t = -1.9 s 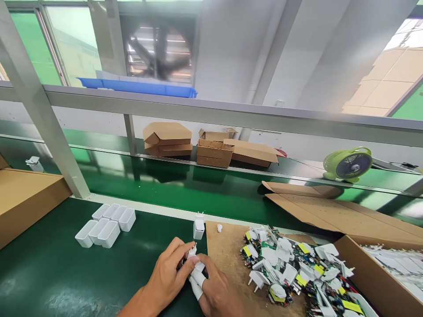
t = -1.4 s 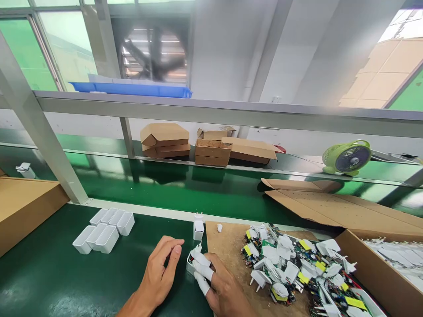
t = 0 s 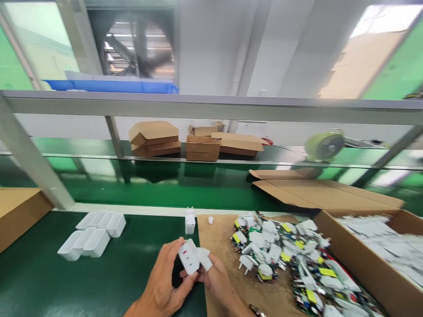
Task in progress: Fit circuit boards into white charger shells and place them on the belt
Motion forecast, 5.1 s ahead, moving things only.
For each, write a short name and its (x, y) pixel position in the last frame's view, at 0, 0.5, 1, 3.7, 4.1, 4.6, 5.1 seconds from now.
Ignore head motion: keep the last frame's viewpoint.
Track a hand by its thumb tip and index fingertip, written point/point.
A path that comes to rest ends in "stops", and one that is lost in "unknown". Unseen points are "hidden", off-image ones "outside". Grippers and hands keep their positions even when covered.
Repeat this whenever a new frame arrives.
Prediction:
white charger with plug cap: (190, 257) (187, 256) (185, 255) (180, 222) stops
white charger shell: (116, 225) (116, 225) (116, 225) (165, 258) (164, 254) (170, 260) (170, 260)
circuit board with plug cap: hidden hidden hidden (266, 228) (200, 264) (194, 260) (194, 259)

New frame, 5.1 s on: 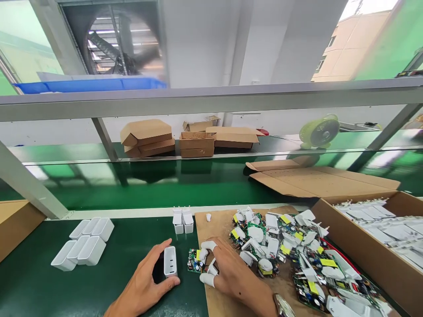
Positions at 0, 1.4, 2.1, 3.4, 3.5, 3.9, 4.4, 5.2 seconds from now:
circuit board with plug cap: (195, 260) (198, 265) (198, 265) (187, 253) (184, 257) (180, 261) stops
left hand: (172, 273)/(171, 240) (187, 281)/(198, 271) (177, 276)/(181, 253) (170, 270)/(168, 236) (169, 269)/(169, 237) (166, 269)/(168, 238) (168, 271)/(167, 237) (170, 272)/(168, 236)
right hand: (209, 273)/(204, 258) (210, 221)/(209, 222) (214, 221)/(212, 215) (202, 266)/(192, 241) (202, 270)/(186, 249) (201, 277)/(185, 252) (200, 285)/(188, 275) (198, 282)/(182, 260)

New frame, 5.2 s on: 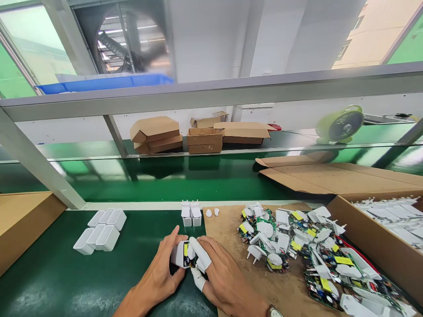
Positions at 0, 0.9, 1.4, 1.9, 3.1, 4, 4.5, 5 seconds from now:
white charger shell: (180, 254) (180, 243) hidden hidden (186, 251) (173, 226) (179, 223) (183, 216)
circuit board with plug cap: (188, 253) (183, 237) hidden hidden hidden hidden hidden hidden
left hand: (179, 263)/(178, 229) (182, 243)/(184, 223) unknown

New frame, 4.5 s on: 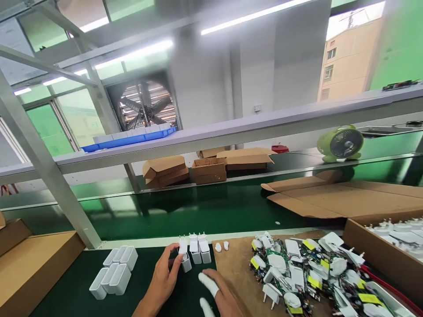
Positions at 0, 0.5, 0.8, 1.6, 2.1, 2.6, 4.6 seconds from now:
white charger shell: (120, 279) (120, 279) (120, 279) (184, 275) (181, 278) (178, 280) (187, 286)
circuit board with plug cap: hidden hidden hidden hidden hidden (210, 287) (195, 283)
left hand: (180, 255)/(181, 247) (192, 242)/(186, 225) (164, 244)/(160, 226) (188, 297)/(187, 285) unknown
right hand: (210, 293)/(201, 264) (206, 245)/(203, 239) (219, 242)/(218, 228) unknown

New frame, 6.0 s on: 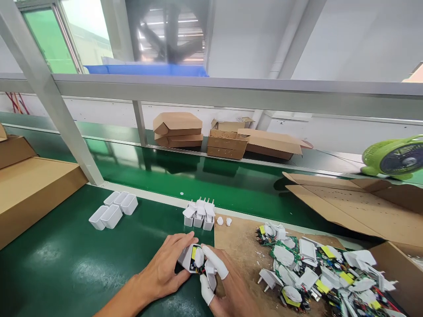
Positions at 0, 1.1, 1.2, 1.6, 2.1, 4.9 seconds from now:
white charger shell: (189, 257) (184, 270) (185, 273) (189, 264) (193, 253) (165, 207)
circuit board with plug cap: (196, 257) (185, 270) (185, 270) (193, 256) (195, 249) hidden
right hand: (212, 277)/(200, 246) (187, 294)/(184, 270) (189, 290)/(185, 263) (205, 288)/(190, 267) (206, 268)/(191, 253) unknown

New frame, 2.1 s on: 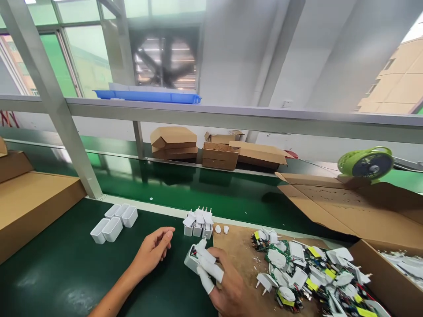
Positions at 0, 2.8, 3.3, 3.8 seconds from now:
white charger shell: (194, 258) (165, 216) (182, 222) (182, 222)
left hand: (173, 229)/(177, 229) (161, 211)/(160, 211) (177, 232)/(175, 211) (146, 226)/(139, 230)

